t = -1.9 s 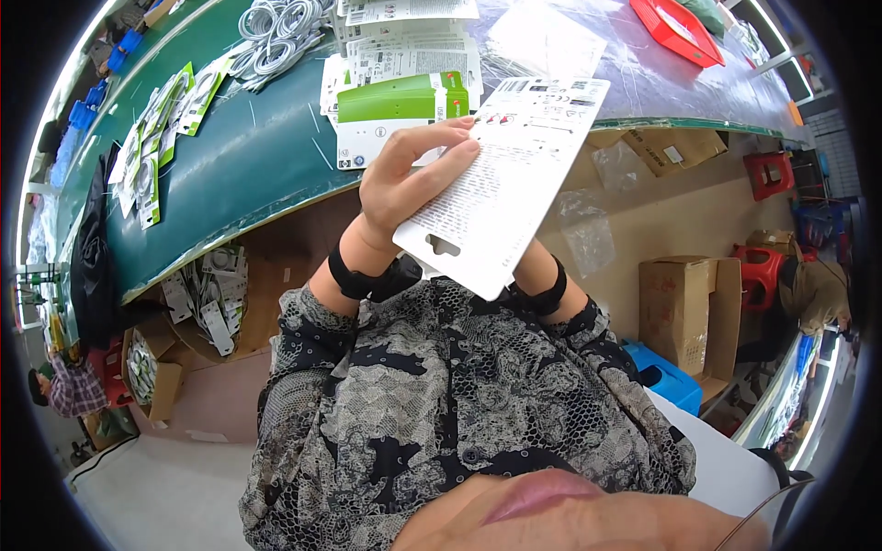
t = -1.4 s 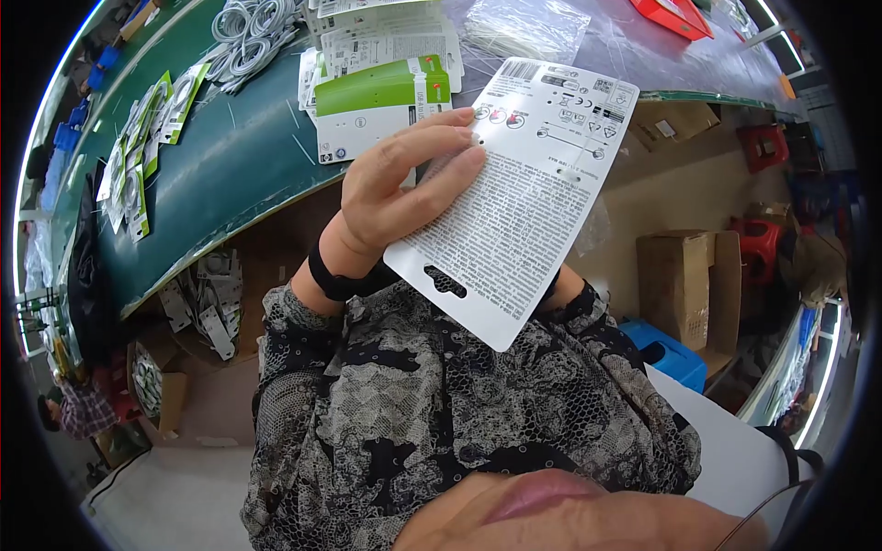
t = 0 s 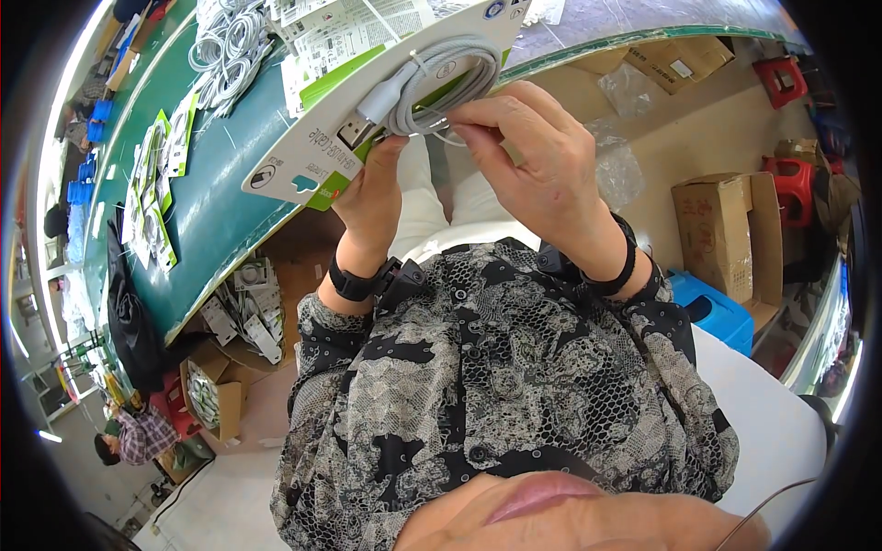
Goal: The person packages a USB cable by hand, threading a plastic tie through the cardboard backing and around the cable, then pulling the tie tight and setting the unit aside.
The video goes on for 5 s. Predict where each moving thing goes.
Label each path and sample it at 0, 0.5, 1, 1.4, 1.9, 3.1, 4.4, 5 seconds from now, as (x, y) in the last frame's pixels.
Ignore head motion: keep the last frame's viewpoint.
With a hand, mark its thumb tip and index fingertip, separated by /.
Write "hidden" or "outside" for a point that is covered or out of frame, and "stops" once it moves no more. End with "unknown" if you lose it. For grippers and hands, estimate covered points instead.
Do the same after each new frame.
green and white backing card with coiled USB cable: (393, 99) (484, 167) (432, 87) (453, 97) (439, 88) (440, 91) (388, 101) (359, 73)
white plastic zip tie: hidden hidden hidden hidden hidden hidden (448, 8) (392, 94)
left hand: (392, 135)/(360, 100) (458, 173)/(441, 144) (411, 123)/(419, 97) (425, 128)/(441, 106) (420, 119)/(433, 105) (409, 117)/(399, 108) (362, 136)/(400, 116) (370, 113)/(371, 113)
right hand: (471, 123)/(462, 110) (479, 138)/(491, 109) (510, 108)/(516, 81) (475, 121)/(472, 89) (463, 124)/(457, 111) (486, 101)/(482, 85) (472, 10)/outside (416, 90)/(410, 85)

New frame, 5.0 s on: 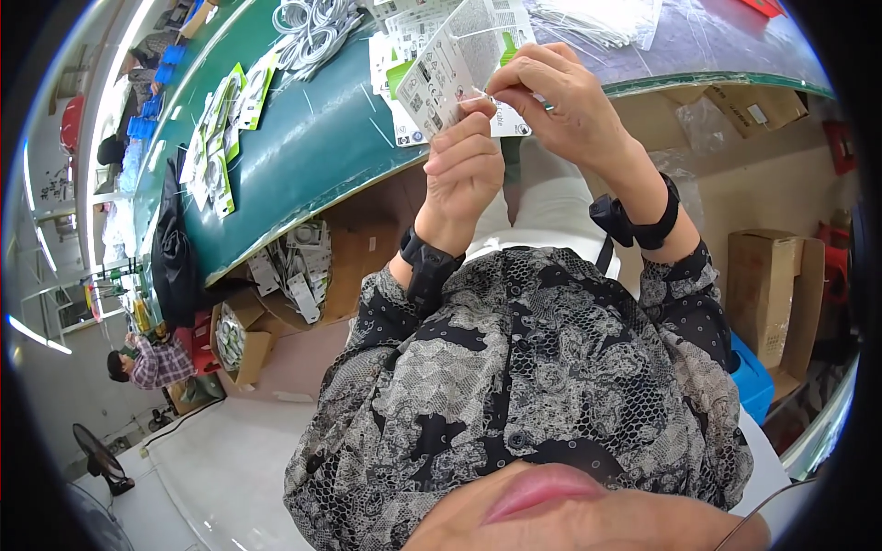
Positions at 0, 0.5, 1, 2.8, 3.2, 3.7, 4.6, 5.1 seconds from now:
green and white backing card with coiled USB cable: (452, 66) (458, 70) (455, 70) (478, 81) (478, 80) (485, 89) (613, 194) (636, 216)
white plastic zip tie: (482, 94) (483, 97) (482, 96) hidden (530, 112) hidden hidden hidden
left hand: (458, 107)/(459, 108) (463, 111)/(464, 108) (460, 111)/(461, 108) (511, 116)/(503, 95) (509, 119)/(501, 99) (496, 114)/(503, 98) (522, 157)/(533, 141) (548, 173)/(566, 154)
right hand: (506, 94)/(501, 88) (504, 96)/(499, 90) (506, 97)/(501, 92) (531, 128)/(536, 89) (535, 128)/(531, 95) (552, 135)/(544, 114) (579, 183)/(582, 129) (598, 224)/(584, 163)

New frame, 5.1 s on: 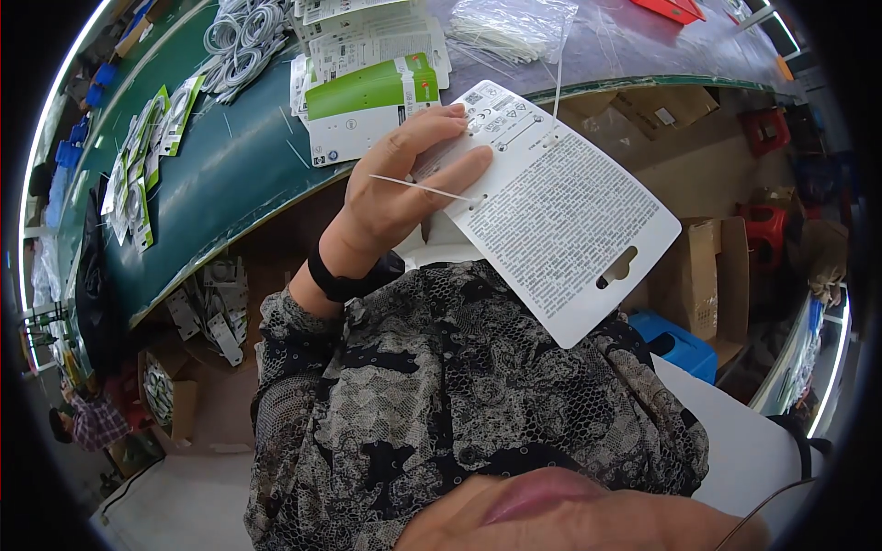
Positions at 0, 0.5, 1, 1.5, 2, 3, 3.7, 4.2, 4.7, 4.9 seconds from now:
green and white backing card with coiled USB cable: (551, 207) (557, 222) (556, 220) (437, 71) (447, 82) (444, 78) (492, 119) (560, 225) (556, 229) (565, 221)
white plastic zip tie: hidden hidden hidden (476, 132) (460, 135) (458, 131) hidden hidden hidden hidden
left hand: (463, 175)/(482, 153) (474, 183)/(507, 166) (469, 182)/(499, 164) (441, 138)/(434, 121) (443, 146)/(432, 123) (441, 144)/(428, 124) (439, 161)/(432, 138) (464, 195)/(474, 171) (476, 202)/(489, 183) (472, 204)/(474, 179)
right hand: (515, 220)/(496, 166) (528, 257)/(511, 216) (487, 214)/(487, 177) (487, 153)/(493, 125) (484, 142)/(481, 132) (481, 139)/(479, 131) (475, 158)/(475, 142) (476, 173)/(482, 148) (475, 174)/(488, 143) (475, 174)/(491, 140)

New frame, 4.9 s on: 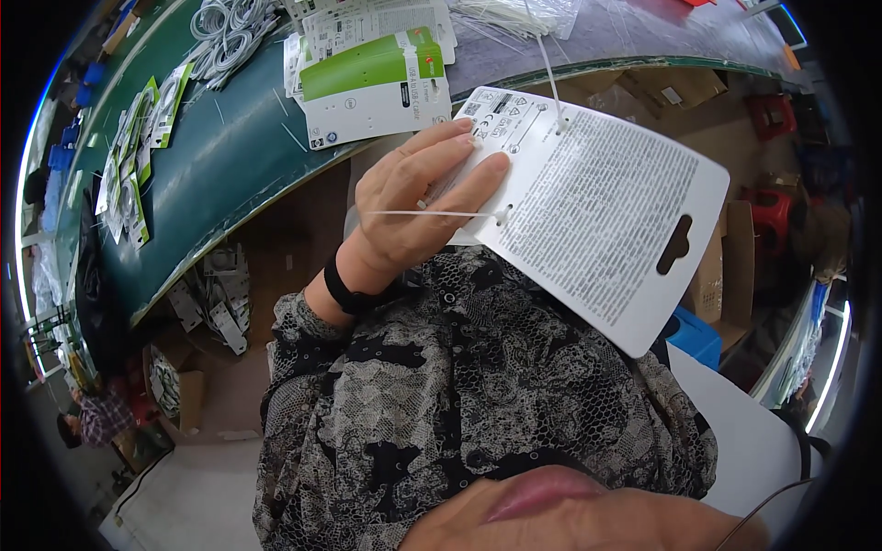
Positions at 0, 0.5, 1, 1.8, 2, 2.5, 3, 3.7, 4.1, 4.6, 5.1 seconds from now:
green and white backing card with coiled USB cable: (586, 209) (452, 85) (460, 100) (389, 157) (401, 120) (425, 118) (428, 105) (402, 107) (400, 109) (387, 116) (377, 116)
white plastic zip tie: hidden (473, 162) (479, 154) (431, 173) hidden hidden hidden hidden hidden hidden hidden
left hand: (486, 188)/(489, 163) (443, 147)/(440, 107) (445, 147)/(448, 109) (371, 162)/(408, 143) (371, 117)/(398, 108) (432, 119)/(437, 103) (432, 132)/(433, 114) (405, 143)/(399, 119) (408, 155)/(400, 125) (401, 156)/(386, 130) (403, 157)/(389, 129)
right hand: (488, 155)/(507, 120) (498, 120)/(494, 79) (484, 125)/(477, 91) (459, 168)/(451, 156) (460, 154)/(446, 138) (458, 155)/(451, 133) (473, 123)/(451, 121) (433, 142)/(427, 128) (426, 107)/(433, 84) (397, 115)/(415, 107) (378, 109)/(386, 97)

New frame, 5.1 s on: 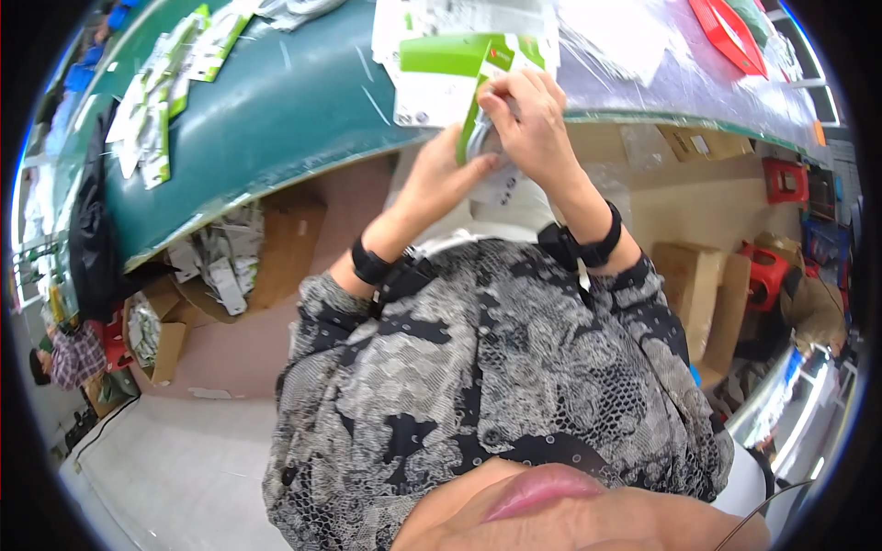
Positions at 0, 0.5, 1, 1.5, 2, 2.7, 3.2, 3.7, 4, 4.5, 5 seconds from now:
green and white backing card with coiled USB cable: (493, 117) (413, 86) (213, 4) stops
coiled white USB cable: hidden outside outside outside outside outside (583, 102) (557, 77) (542, 79) (539, 99) (546, 108)
empty green and white backing card: (441, 88) (441, 88) (441, 88) (469, 88) (459, 79) (479, 82) stops
left hand: (492, 160)/(482, 128) (388, 97)/(408, 94) (203, 32)/(220, 20) (319, 19)/(318, 7) (258, 25)/(258, 18) (311, 6)/(354, 5) (477, 56)/(494, 59) (477, 74)/(491, 57) (500, 108)/(509, 78) (461, 103)/(493, 83) (476, 112)/(507, 100)
right hand: (485, 108)/(495, 98) (539, 96)/(547, 72) (532, 120)/(528, 103) (529, 119)/(524, 102) (515, 80)/(506, 69) (534, 83)/(535, 66) (556, 71)/(558, 49) (544, 72)/(536, 50) (539, 82)/(539, 51) (566, 96)/(549, 76) (572, 102)/(569, 99)

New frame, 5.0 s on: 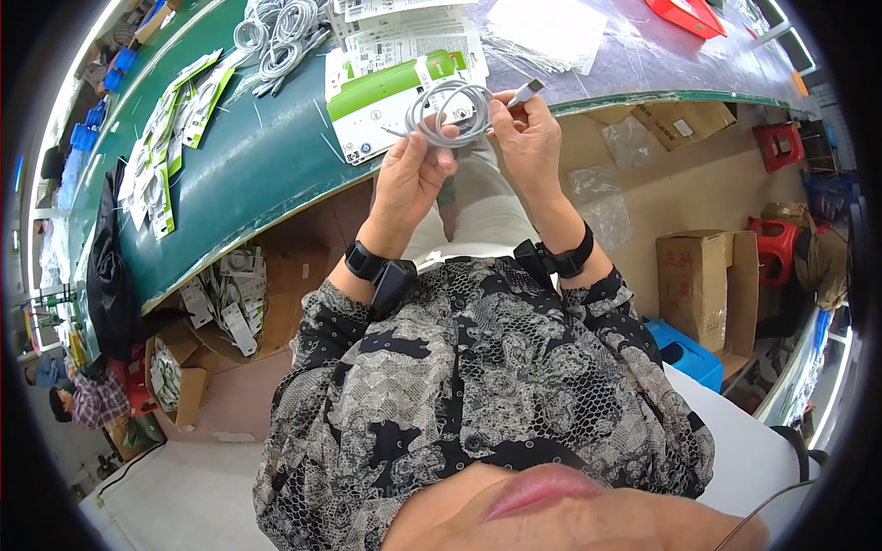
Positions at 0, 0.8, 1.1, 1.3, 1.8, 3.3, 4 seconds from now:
coiled white USB cable: (452, 113) (461, 114) (459, 148) (463, 154) (475, 157) (490, 150) (494, 169)
left hand: (408, 133)/(437, 116) (415, 131)/(443, 119) (420, 150)/(449, 143) (422, 158)/(454, 151) (438, 156)/(468, 154) (447, 155)/(466, 151) (456, 161)/(479, 173)
right hand: (498, 103)/(496, 101) (508, 107)/(507, 107) (498, 136)/(499, 139) (498, 139)/(498, 141) (509, 140)/(507, 147) (529, 157)/(514, 136) (529, 174)/(513, 152)

